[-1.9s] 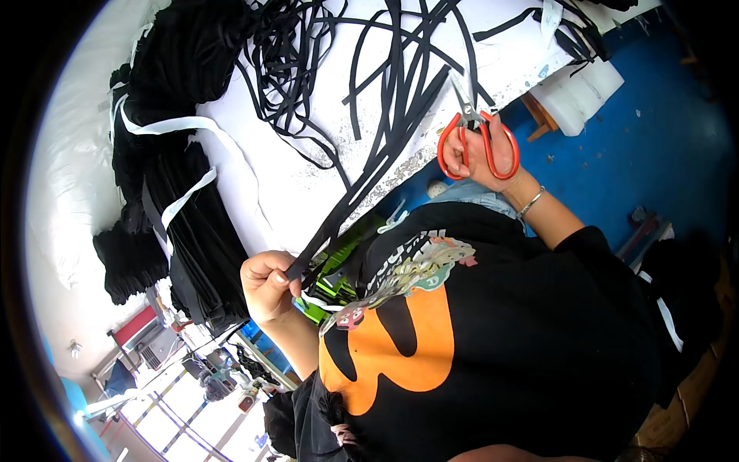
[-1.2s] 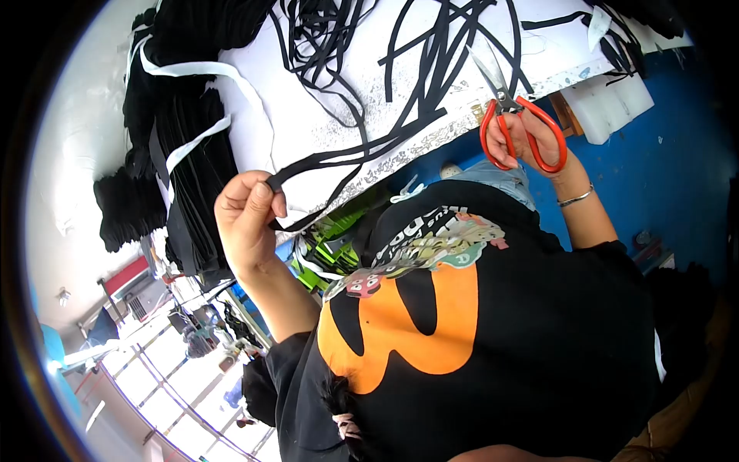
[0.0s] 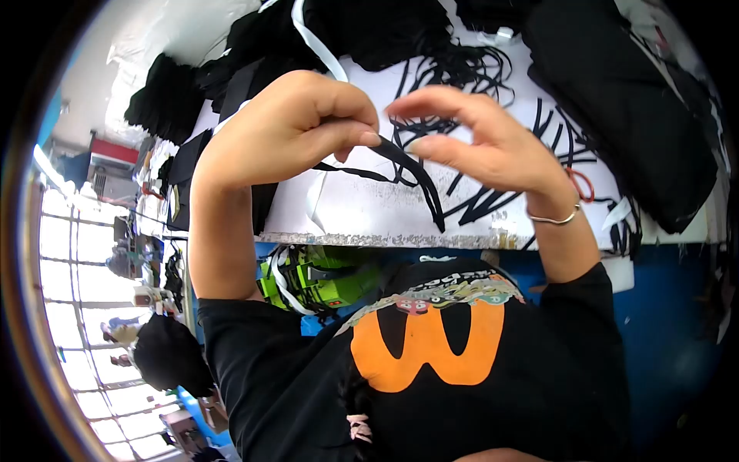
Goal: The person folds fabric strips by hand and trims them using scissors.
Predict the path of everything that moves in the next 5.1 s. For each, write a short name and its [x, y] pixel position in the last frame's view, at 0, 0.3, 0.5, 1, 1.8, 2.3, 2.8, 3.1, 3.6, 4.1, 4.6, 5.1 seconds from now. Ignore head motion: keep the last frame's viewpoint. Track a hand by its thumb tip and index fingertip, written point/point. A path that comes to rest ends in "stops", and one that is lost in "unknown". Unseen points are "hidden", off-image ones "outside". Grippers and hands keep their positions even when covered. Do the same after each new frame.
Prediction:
long black fabric strips: [401, 157] [367, 143] [369, 121] [372, 126] [383, 141] [403, 119] [395, 120] [394, 120] [405, 139] [392, 164] [384, 168] [385, 163]
left hand: [364, 137]/[358, 136] [348, 129]/[343, 128] [350, 136]/[352, 113] [365, 144]/[359, 122] [229, 111]/[225, 115] [242, 110]/[241, 111] [257, 118]/[258, 119] [263, 124]/[265, 122] [285, 161]/[288, 158] [287, 190]/[290, 189] [277, 188]/[279, 186] [271, 182]/[273, 179]
right hand: [423, 148]/[411, 109] [370, 140]/[367, 146] [385, 130]/[381, 138] [388, 137]/[388, 147] [497, 190]/[485, 191] [527, 160]/[518, 169] [538, 156]/[532, 155] [546, 151]/[540, 149] [557, 150]/[553, 152] [544, 152]/[540, 153] [531, 167]/[527, 168] [525, 162]/[522, 160]

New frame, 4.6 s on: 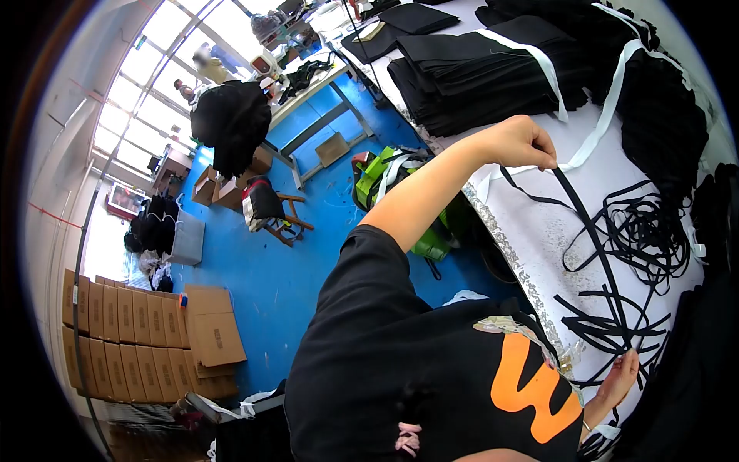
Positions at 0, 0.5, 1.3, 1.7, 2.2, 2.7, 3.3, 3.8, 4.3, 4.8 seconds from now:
red-handled scissors: [618, 362] [618, 362] [618, 362] [627, 374] [633, 385] [606, 396] [617, 380] [620, 377] stops
long black fabric strips: [600, 248] [603, 245] [619, 340] [619, 320] [621, 324] [622, 330] [616, 338] [618, 337] [623, 336] [605, 348]
left hand: [552, 167]/[550, 165] [553, 157]/[550, 153] [615, 339]/[616, 336] [622, 304]/[619, 303] [623, 311]/[620, 310] [626, 317]/[622, 314] [620, 331]/[620, 326] [620, 332]/[619, 329] [614, 345]/[613, 342] [608, 345]/[607, 341]
right hand: [633, 353]/[630, 350] [634, 345]/[633, 341] [632, 340]/[636, 338] [618, 392]/[627, 388] [618, 396]/[625, 390] [609, 408]/[591, 402] [622, 415]/[590, 390] [623, 413]/[591, 394] [623, 407]/[592, 397] [616, 388]/[593, 395]

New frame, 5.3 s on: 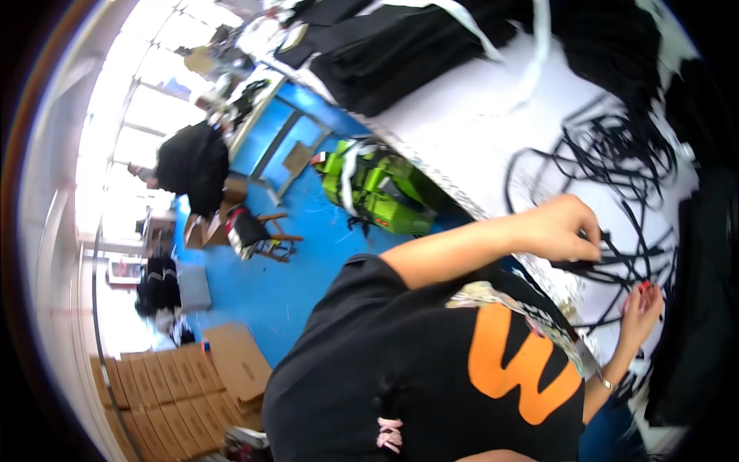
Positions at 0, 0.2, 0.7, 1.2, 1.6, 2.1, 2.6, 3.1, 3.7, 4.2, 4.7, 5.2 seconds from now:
long black fabric strips: [587, 260] [618, 263] [646, 260] [616, 229] [623, 221] [622, 211] [625, 200] [627, 225] [636, 243] [638, 259] [635, 244] [641, 242]
left hand: [592, 258]/[590, 252] [605, 272]/[603, 268] [612, 240]/[612, 234] [613, 218]/[615, 210] [612, 219]/[621, 213] [605, 203]/[622, 199] [597, 209]/[611, 186] [613, 227]/[618, 221] [625, 243]/[626, 228] [629, 265]/[639, 252] [625, 252]/[624, 241] [633, 269]/[645, 245]
right hand: [639, 292]/[651, 283] [635, 263]/[640, 247] [668, 266]/[666, 260] [662, 254]/[677, 236] [625, 237]/[634, 220] [621, 230]/[631, 226] [642, 230]/[649, 229] [637, 237]/[646, 236] [629, 250]/[647, 248] [625, 259]/[650, 260] [625, 263]/[644, 257] [653, 247]/[658, 252]

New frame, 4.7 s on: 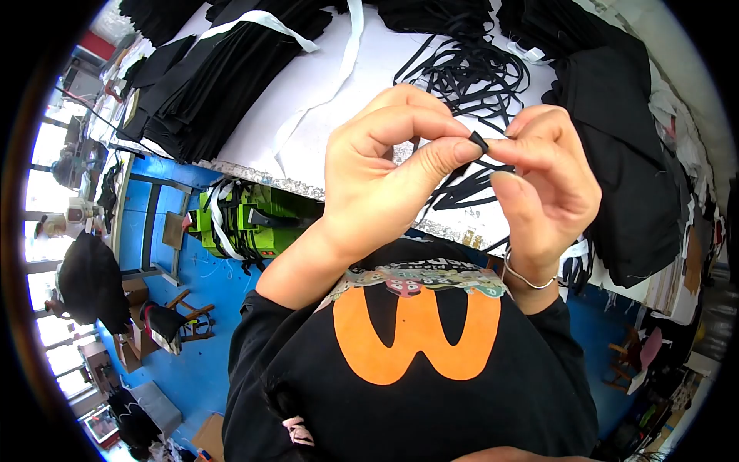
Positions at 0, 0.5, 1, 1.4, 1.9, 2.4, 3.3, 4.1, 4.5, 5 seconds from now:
long black fabric strips: [478, 142] [488, 137] [484, 132] [467, 92] [486, 80] [502, 33] [511, 43] [551, 101] [576, 111] [541, 142]
left hand: [471, 155]/[464, 145] [494, 167]/[498, 140] [437, 185]/[446, 177] [446, 129]/[450, 147] [347, 200]/[338, 183] outside [499, 46]/[515, 73] [544, 101]/[545, 114] [542, 123]/[543, 131] [402, 91]/[411, 99]
right hand: [478, 166]/[494, 147] [504, 135]/[513, 135] [543, 31]/[550, 44] [517, 0]/[521, 14] unknown

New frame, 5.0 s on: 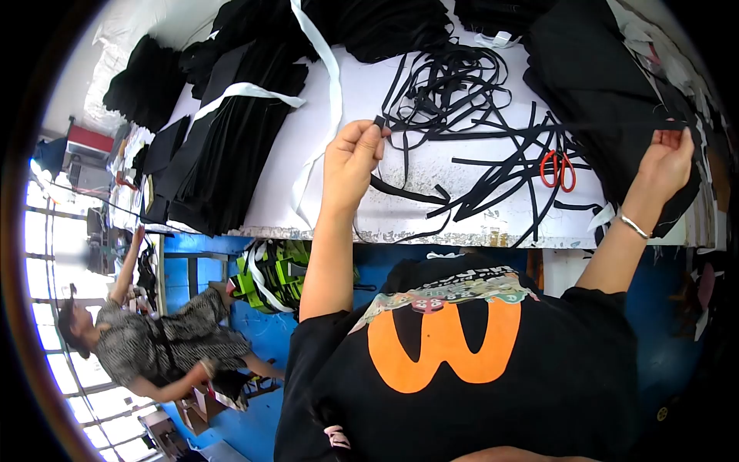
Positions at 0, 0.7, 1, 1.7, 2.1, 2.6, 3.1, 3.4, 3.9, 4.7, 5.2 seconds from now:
red-handled scissors: [557, 157] [557, 157] [557, 157] [557, 157] [557, 157] [557, 157] [557, 157] [557, 157] [558, 157] [562, 161] [584, 160]
long black fabric strips: [520, 129] [464, 138] [495, 121] [488, 112] [486, 109] [485, 112] [478, 118] [458, 154] [407, 195] [399, 162] [424, 166]
left hand: [379, 129]/[390, 133] [444, 152]/[452, 158] [420, 181]/[425, 195] [372, 179]/[381, 173] [358, 172]/[356, 165] [352, 172]/[350, 163] [343, 168]/[343, 162] [315, 198]/[315, 193] [332, 221]/[333, 221] [348, 167]/[349, 164] [391, 166]/[403, 157]
right hand: [680, 124]/[676, 120] [480, 117]/[487, 120] [584, 38]/[576, 41] [657, 42]/[649, 33] [662, 58]/[654, 52] [652, 76]/[646, 72] [637, 92]/[632, 86] [572, 123]/[568, 123] [553, 176]/[560, 169] [564, 156]/[573, 148] [443, 174]/[441, 155]

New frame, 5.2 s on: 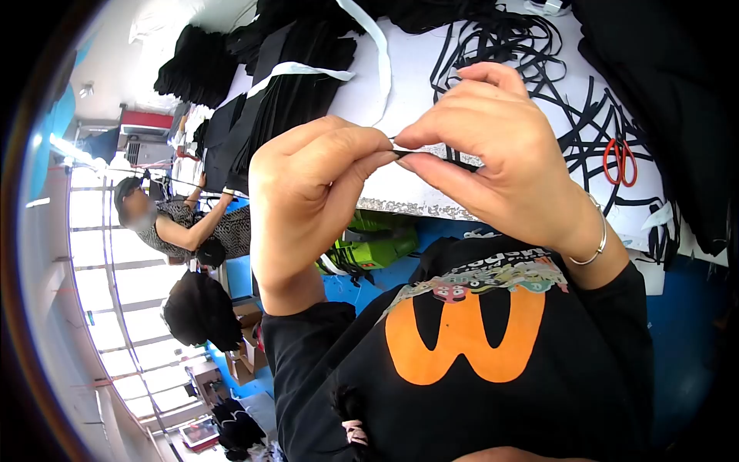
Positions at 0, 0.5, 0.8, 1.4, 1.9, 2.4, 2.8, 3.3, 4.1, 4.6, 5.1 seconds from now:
long black fabric strips: [404, 154] [388, 155] [421, 153] [483, 97] [398, 141] [400, 133] [398, 139] [411, 149] [411, 154] [424, 155] [380, 136]
left hand: [375, 154]/[380, 146] [351, 186]/[373, 164] [381, 185]/[426, 211] [308, 192]/[302, 160] [389, 164]/[389, 143] [391, 147]/[379, 132] [389, 147]/[381, 125] [403, 161]/[410, 123] [401, 165]/[398, 129] [390, 162]/[392, 136] [219, 118]/[223, 101]
right hand: [427, 162]/[420, 143] [423, 157]/[414, 151] [456, 133]/[439, 125] [572, 37]/[582, 26] [421, 135]/[411, 137] [420, 137]/[409, 127] [414, 144]/[406, 134] [429, 156]/[415, 143] [441, 166]/[428, 157] [435, 171]/[426, 144] [501, 178]/[491, 185]

